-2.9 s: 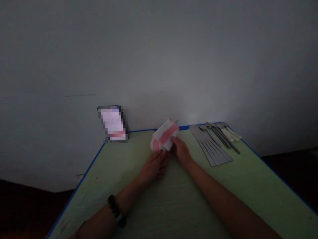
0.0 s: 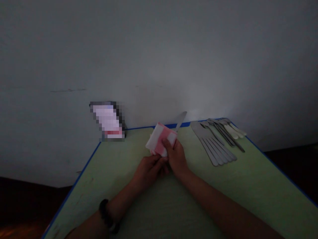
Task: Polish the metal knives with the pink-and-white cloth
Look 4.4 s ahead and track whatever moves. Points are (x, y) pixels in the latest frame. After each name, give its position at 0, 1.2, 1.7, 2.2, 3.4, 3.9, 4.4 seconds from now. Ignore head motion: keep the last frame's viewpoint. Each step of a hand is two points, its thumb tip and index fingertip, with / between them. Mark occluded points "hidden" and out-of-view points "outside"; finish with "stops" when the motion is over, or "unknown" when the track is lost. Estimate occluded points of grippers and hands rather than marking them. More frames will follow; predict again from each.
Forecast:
pink-and-white cloth: (161, 139) (161, 145) (160, 136) (171, 115) (160, 144) (171, 127) (181, 122)
metal table knife: (171, 141) (172, 141) (167, 143) (166, 139) (168, 144) (172, 152) (175, 149)
left hand: (167, 158)/(167, 172) (170, 165)/(169, 182) (167, 158)/(171, 172) (164, 154)/(168, 164) (166, 167)/(168, 168) (164, 174)/(167, 174) (167, 175)/(168, 177)
right hand: (165, 140)/(164, 142) (169, 144)/(165, 152) (168, 133)/(165, 144) (177, 114)/(172, 120) (166, 140)/(164, 147) (176, 124)/(170, 133) (185, 119)/(180, 122)

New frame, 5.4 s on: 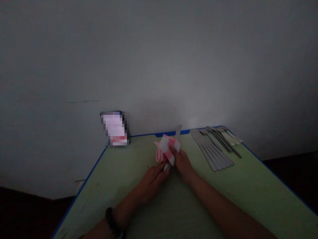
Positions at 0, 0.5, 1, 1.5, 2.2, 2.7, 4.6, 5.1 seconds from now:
pink-and-white cloth: (167, 148) (167, 148) (166, 148) (166, 148) (167, 147) (172, 144) hidden (184, 137)
metal table knife: (174, 150) (173, 147) (173, 148) (174, 146) (175, 142) (174, 160) (182, 158) (178, 157)
right hand: (171, 147)/(168, 153) (168, 149)/(166, 151) (169, 149)/(168, 160) (167, 150)/(166, 158) (169, 149)/(169, 162) (176, 143)/(173, 153) unknown

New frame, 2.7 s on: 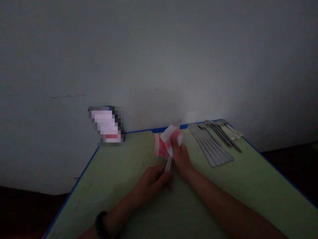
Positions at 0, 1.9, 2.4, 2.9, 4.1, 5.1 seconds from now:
pink-and-white cloth: (168, 141) hidden (180, 133) (187, 132) hidden (167, 142)
metal table knife: (170, 157) (179, 156) (175, 154) (179, 153) (181, 152) (172, 148)
left hand: (170, 171)/(169, 184) (173, 177)/(170, 188) (168, 163)/(170, 171) (171, 171)/(169, 171) (169, 171)/(167, 172) (166, 165)/(164, 178)

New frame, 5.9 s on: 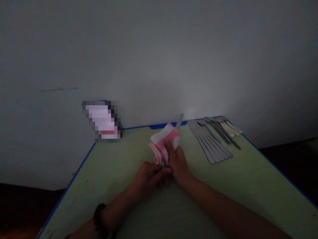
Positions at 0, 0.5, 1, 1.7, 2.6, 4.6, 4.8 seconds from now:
pink-and-white cloth: (164, 142) (160, 141) (161, 140) (189, 129) (196, 121) (190, 123) (197, 121)
metal table knife: (170, 146) (170, 141) (170, 134) (177, 148) (182, 148) stops
left hand: (171, 172)/(168, 187) (163, 159)/(164, 183) (165, 156)/(162, 176) (170, 165)/(173, 167) (173, 165)/(169, 180) (172, 167)/(164, 186) (173, 170)/(163, 187)
right hand: (170, 141)/(167, 150) (159, 149)/(160, 149) (164, 143)/(165, 159) (191, 126)/(187, 141) (200, 117)/(195, 128) (195, 120)/(182, 131) (202, 115)/(187, 124)

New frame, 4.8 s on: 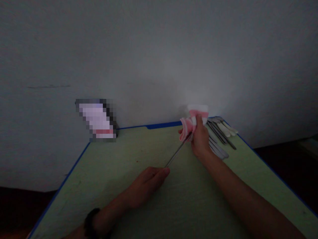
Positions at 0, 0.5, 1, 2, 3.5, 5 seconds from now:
pink-and-white cloth: (194, 121) (184, 126) (193, 122) (176, 129) hidden (161, 139)
metal table knife: (179, 148) (175, 150) (177, 151) (174, 151) (182, 158) (165, 138)
left hand: (169, 170)/(158, 188) (168, 168)/(159, 188) (171, 172)/(162, 190) (171, 171)/(170, 183) (170, 185)/(173, 199) (162, 163)/(157, 179)
right hand: (199, 115)/(184, 124) (187, 124)/(174, 139) (198, 117)/(181, 128) (180, 126)/(177, 140) unknown

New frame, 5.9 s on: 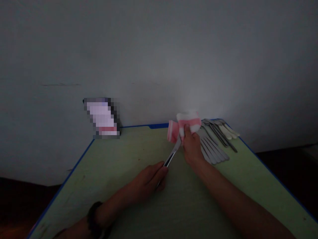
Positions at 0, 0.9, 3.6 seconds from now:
pink-and-white cloth: (184, 126) (179, 129) (181, 137)
metal table knife: (174, 152) (170, 153) (165, 157)
left hand: (168, 169)/(164, 184) (165, 171)/(161, 185) (159, 170)/(155, 179)
right hand: (186, 126)/(183, 139) (181, 128)/(178, 142) (189, 131)/(176, 143)

